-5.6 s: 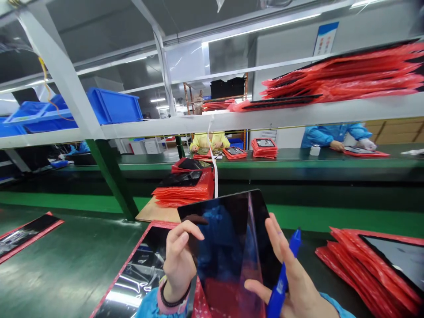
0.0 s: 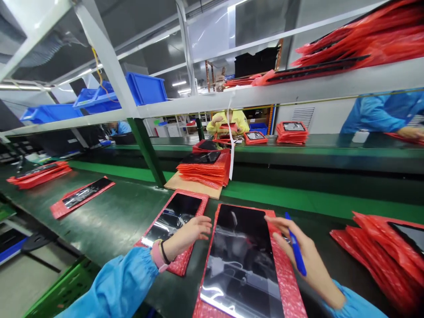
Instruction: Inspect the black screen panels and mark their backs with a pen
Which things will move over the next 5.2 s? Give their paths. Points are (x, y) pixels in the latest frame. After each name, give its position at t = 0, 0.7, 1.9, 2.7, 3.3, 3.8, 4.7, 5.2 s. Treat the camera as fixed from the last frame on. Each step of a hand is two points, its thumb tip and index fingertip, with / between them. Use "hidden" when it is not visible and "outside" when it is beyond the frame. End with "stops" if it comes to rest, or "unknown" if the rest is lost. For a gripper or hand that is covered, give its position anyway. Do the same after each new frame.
blue pen: (295, 247) (294, 261) (293, 269) (292, 273) (346, 248) (346, 233) (314, 223) (338, 233)
black screen panel: (241, 261) (236, 256) (174, 219) (174, 213) stops
black screen panel: hidden hidden (240, 260) (239, 265) (244, 254) (244, 206) (261, 198) (278, 191)
red bubble-wrap sleeve: (284, 274) (280, 271) (183, 247) (156, 234) stops
left hand: (213, 230)/(214, 221) (225, 221)/(222, 218) (176, 189)/(176, 188) (219, 229)/(217, 219) (227, 229)/(226, 207) (224, 188)/(220, 173) (260, 240)/(274, 255) (224, 181)/(223, 186)
right hand: (275, 232)/(272, 220) (266, 253)/(256, 235) (265, 249)/(254, 255) (252, 268)/(271, 283) (315, 223)/(291, 223) (301, 205)/(295, 197) (291, 209)/(275, 195) (314, 213)/(287, 196)

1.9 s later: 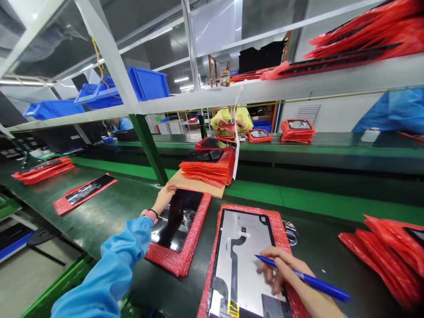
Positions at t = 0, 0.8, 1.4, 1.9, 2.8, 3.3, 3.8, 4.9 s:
blue pen: (305, 277) (302, 281) (366, 259) (369, 243) (330, 230) (360, 244) (340, 240) (358, 255)
black screen panel: (246, 265) (246, 270) (251, 260) (253, 210) (271, 201) (291, 195) (275, 197) (244, 199)
red bubble-wrap sleeve: (185, 247) (156, 240) stops
left hand: (178, 188)/(178, 186) (223, 231)/(222, 221) (232, 232)/(232, 208) (230, 190)/(226, 173) (271, 247)/(286, 264) (231, 182)/(229, 187) (216, 171)/(217, 171) unknown
right hand: (274, 255)/(261, 260) (259, 274)/(279, 290) (330, 230)/(302, 228) (316, 210)/(309, 201) (305, 214)/(284, 197) (333, 221)/(298, 199) (310, 221)/(289, 198) (296, 221)/(285, 223)

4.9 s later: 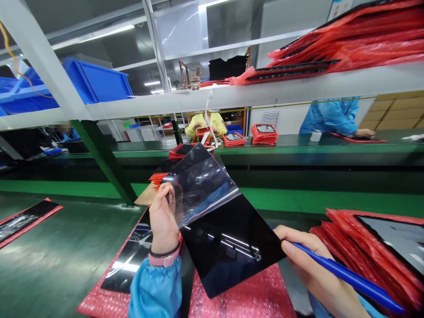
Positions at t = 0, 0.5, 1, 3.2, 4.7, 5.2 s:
blue pen: (341, 272) (321, 271) (307, 274) (332, 226) (325, 223) (323, 223)
black screen panel: (222, 219) (239, 239) (236, 239) (258, 259) (254, 262) (250, 268)
right hand: (278, 238)/(267, 240) (266, 234)/(253, 225) (256, 251)/(252, 216) (301, 217)/(317, 217) (300, 211)/(315, 208) (287, 218)/(301, 204)

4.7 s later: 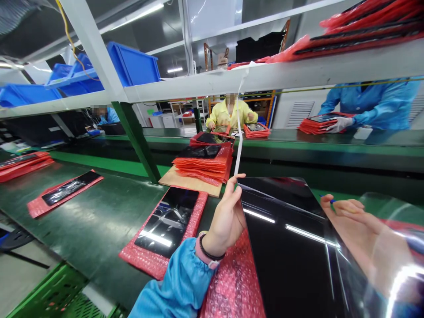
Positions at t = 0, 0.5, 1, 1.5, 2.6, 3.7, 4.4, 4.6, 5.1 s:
blue pen: (378, 227) (378, 226) (366, 233) (314, 233) (306, 277) (330, 290) (325, 317) (322, 317) (335, 307)
black screen panel: (295, 247) (298, 250) (301, 263) (266, 281) (262, 290) (169, 221) stops
black screen panel: hidden hidden hidden hidden hidden (253, 281) (253, 284) (252, 282) (263, 288)
red bubble-wrap sleeve: (235, 283) (235, 283) (235, 283) (235, 283) outside (175, 256) (144, 258) stops
left hand: (242, 186)/(244, 175) (235, 186)/(245, 180) (255, 206)/(242, 184) (238, 216)/(233, 207) (232, 236)/(226, 234) (165, 201)/(166, 192) (222, 242)/(221, 229) (221, 238)/(221, 224) (243, 248)/(241, 227)
right hand: (343, 211)/(364, 210) (328, 214)/(347, 203) (320, 212)/(337, 199) (298, 223)/(293, 220) (275, 262)/(266, 244) (311, 258)/(275, 250) (271, 295)/outside (272, 295)/outside (283, 285)/(291, 302)

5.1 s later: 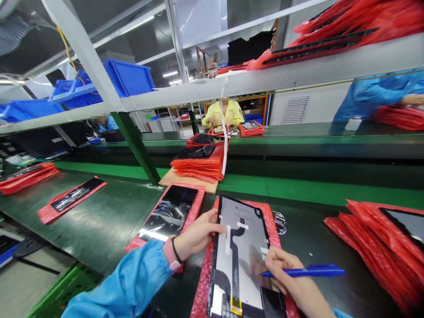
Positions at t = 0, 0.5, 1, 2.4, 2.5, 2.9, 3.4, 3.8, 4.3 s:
blue pen: (303, 272) (350, 264) (344, 245) (320, 214) (311, 220) (319, 229) (317, 234) (285, 228) (305, 232)
black screen panel: (244, 261) (242, 242) (247, 216) (254, 194) (254, 194) (268, 192) (261, 196) (228, 174) (229, 183)
left hand: (229, 232)/(229, 215) (228, 213)/(225, 199) (225, 192)/(218, 173) (256, 216)/(269, 208) (271, 246)/(274, 229) (230, 193)/(233, 196) (207, 174)/(208, 172) (185, 176)/(185, 174) (183, 174)/(184, 172)
right hand: (262, 258)/(271, 274) (313, 234)/(298, 231) (286, 219)/(282, 220) (296, 206)/(270, 192) (290, 211)/(269, 191) (293, 218)/(275, 189) (287, 214)/(269, 186) (251, 211)/(255, 180) (258, 212)/(254, 207)

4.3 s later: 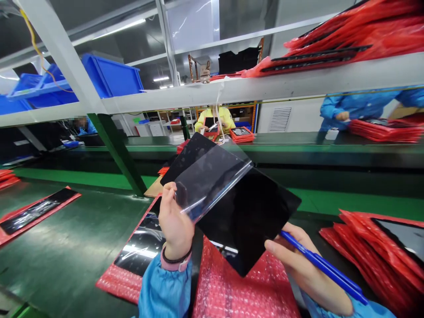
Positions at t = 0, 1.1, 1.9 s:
blue pen: (321, 265) (336, 260) (311, 275)
black screen panel: (229, 201) (236, 229) (243, 240)
left hand: (173, 189)/(174, 187) (188, 192)/(187, 198) (190, 204)/(200, 211)
right hand: (263, 237)/(256, 229) (277, 231)/(269, 230) (259, 251)/(264, 207)

